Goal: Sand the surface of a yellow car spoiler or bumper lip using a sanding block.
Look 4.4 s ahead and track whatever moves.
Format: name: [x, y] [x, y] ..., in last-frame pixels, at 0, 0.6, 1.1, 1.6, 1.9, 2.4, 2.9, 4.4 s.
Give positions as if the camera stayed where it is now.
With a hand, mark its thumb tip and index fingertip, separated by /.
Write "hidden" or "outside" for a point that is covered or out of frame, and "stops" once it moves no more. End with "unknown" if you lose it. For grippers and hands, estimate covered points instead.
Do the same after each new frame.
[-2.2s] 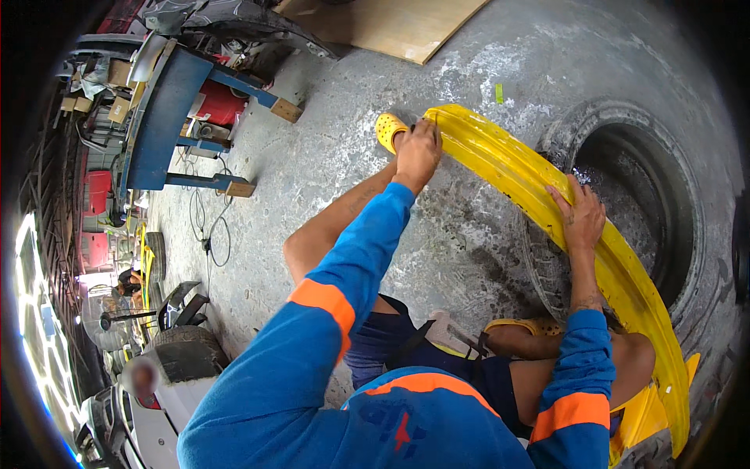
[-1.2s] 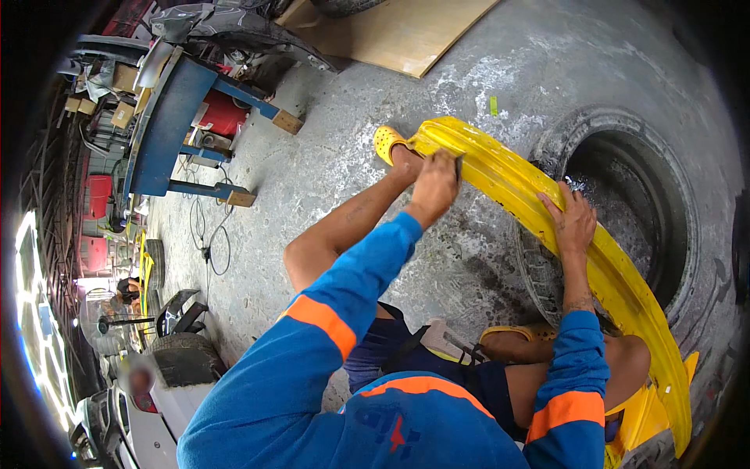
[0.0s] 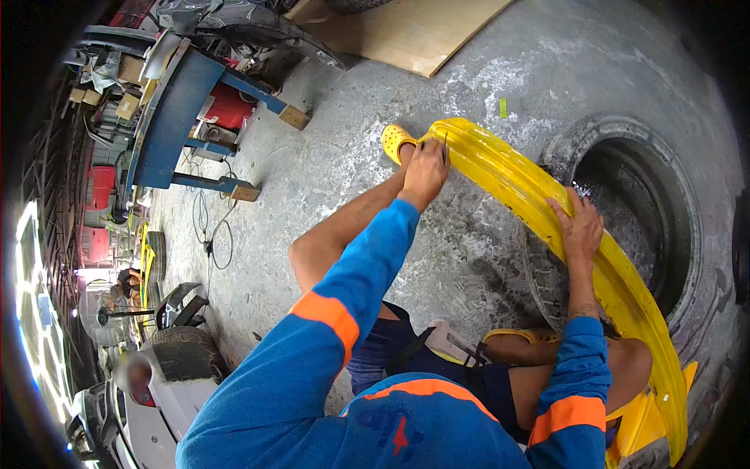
black sanding block: [443, 144] [446, 140] [463, 165] [468, 167] [475, 172] [448, 149] [466, 163] [441, 150]
left hand: [447, 154]/[445, 146] [448, 154]/[444, 147] [461, 167]/[457, 160] [472, 174]/[474, 162] [479, 178]/[478, 167] [466, 165]/[466, 157] [455, 171]/[456, 159] [450, 161]/[451, 148]

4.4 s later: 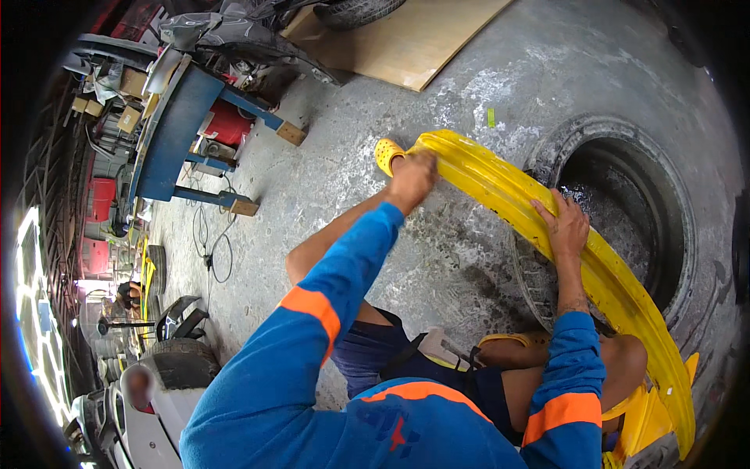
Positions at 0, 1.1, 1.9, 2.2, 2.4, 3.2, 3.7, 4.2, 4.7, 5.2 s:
black sanding block: [430, 161] [437, 162] [488, 196] [491, 196] [449, 170] [469, 182] [449, 174] [426, 160] [454, 176] [460, 177]
left hand: [439, 171]/[440, 158] [435, 168]/[429, 159] [470, 192]/[471, 176] [473, 192]/[473, 177] [466, 187]/[466, 175] [463, 185]/[463, 173] [447, 179]/[447, 167] [441, 179]/[437, 171] [444, 180]/[444, 169] [437, 174]/[436, 162]

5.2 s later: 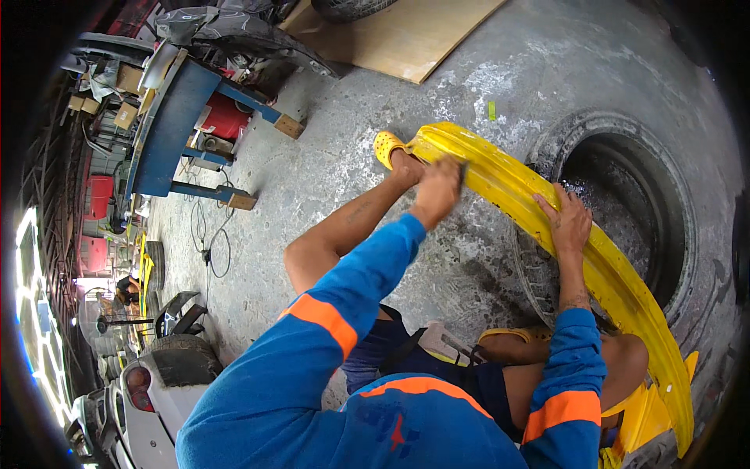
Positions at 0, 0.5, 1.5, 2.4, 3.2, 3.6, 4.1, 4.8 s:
yellow car bumper lip: [557, 220] [555, 220] [565, 196] [602, 270] [619, 294] stops
black sanding block: [461, 170] [428, 147] [396, 243] [538, 275] [501, 264] [543, 275] [665, 307] [477, 174]
left hand: [437, 167]/[436, 154] [445, 165]/[442, 158] [405, 251]/[398, 246] [541, 293]/[554, 285] [505, 273]/[506, 260] [548, 287]/[549, 274] [668, 323]/[670, 325] [474, 185]/[481, 172]
right hand: [537, 199]/[557, 185] [537, 198]/[557, 185] [539, 181]/[553, 160] [685, 374]/[693, 360] [612, 381]/[605, 378] [614, 398]/[611, 392] [678, 340]/[661, 338] [666, 371]/[669, 372]

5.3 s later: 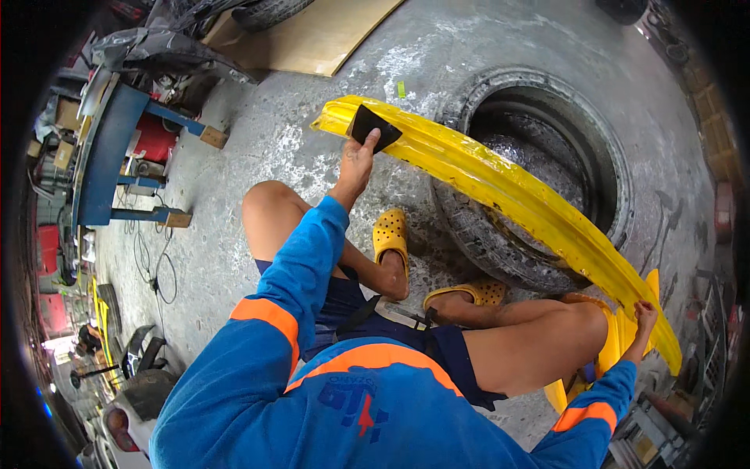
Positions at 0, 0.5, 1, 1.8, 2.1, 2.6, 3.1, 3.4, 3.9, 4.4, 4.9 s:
yellow car bumper lip: [521, 202] [499, 187] [486, 175] [447, 141] [436, 154] [461, 166] [496, 178] [511, 188] [497, 177] [499, 174] [498, 171]
black sanding block: [373, 128] [346, 101] [326, 94] [331, 90] [333, 95] [335, 98] [332, 101] [331, 102] [369, 120] [384, 125] [359, 116]
left hand: [378, 131]/[379, 123] [351, 104]/[351, 102] [329, 97]/[326, 109] [334, 95]/[332, 104] [336, 98]/[334, 109] [338, 102]/[338, 113] [338, 103]/[338, 114] [335, 105]/[333, 114] [355, 128]/[361, 107] [387, 131]/[384, 119] [371, 123]/[367, 115]
right hand: [639, 298]/[641, 297] [465, 155]/[464, 147] [420, 149]/[420, 146] [358, 106]/[357, 105] [363, 109]/[365, 109] [401, 127]/[400, 126] [530, 210]/[531, 204] [532, 202]/[542, 193] [483, 164]/[511, 170] stops

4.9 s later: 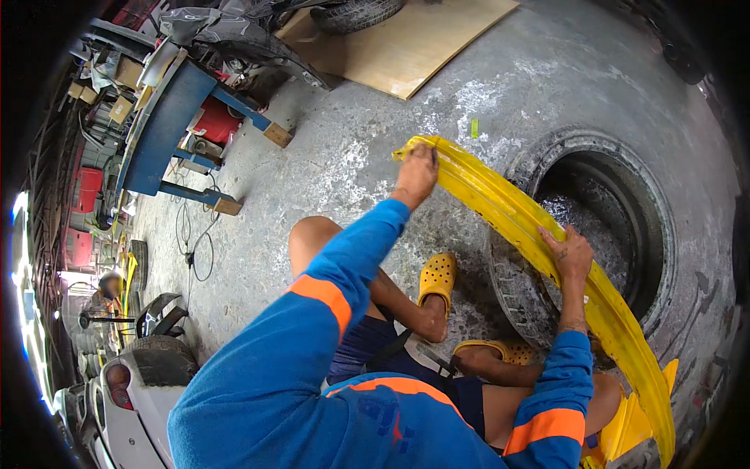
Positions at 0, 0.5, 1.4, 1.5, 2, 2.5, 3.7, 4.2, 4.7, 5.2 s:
left hand: [442, 163]/[439, 153] [438, 160]/[433, 152] [430, 163]/[424, 156] [428, 159]/[423, 152] [433, 158]/[430, 154] [441, 162]/[435, 151] [440, 162]/[438, 158] [440, 162]/[435, 153] [435, 161]/[431, 156] [425, 161]/[423, 157]

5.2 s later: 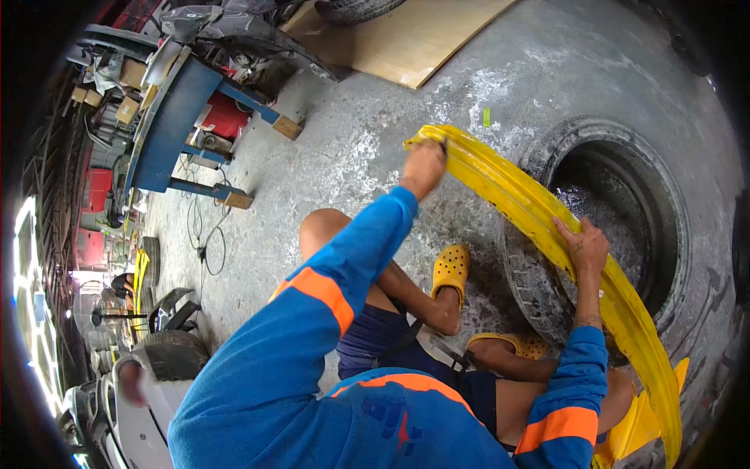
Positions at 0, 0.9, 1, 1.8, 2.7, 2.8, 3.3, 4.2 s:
black sanding block: [442, 147] [446, 154] [447, 155] [474, 169] [456, 152] [454, 143] [444, 141] [448, 144]
left hand: [438, 150]/[434, 147] [440, 159]/[436, 154] [441, 158]/[438, 153] [465, 163]/[464, 153] [463, 159]/[458, 153] [463, 160]/[459, 153] [460, 157]/[452, 152] [437, 149]/[434, 146]

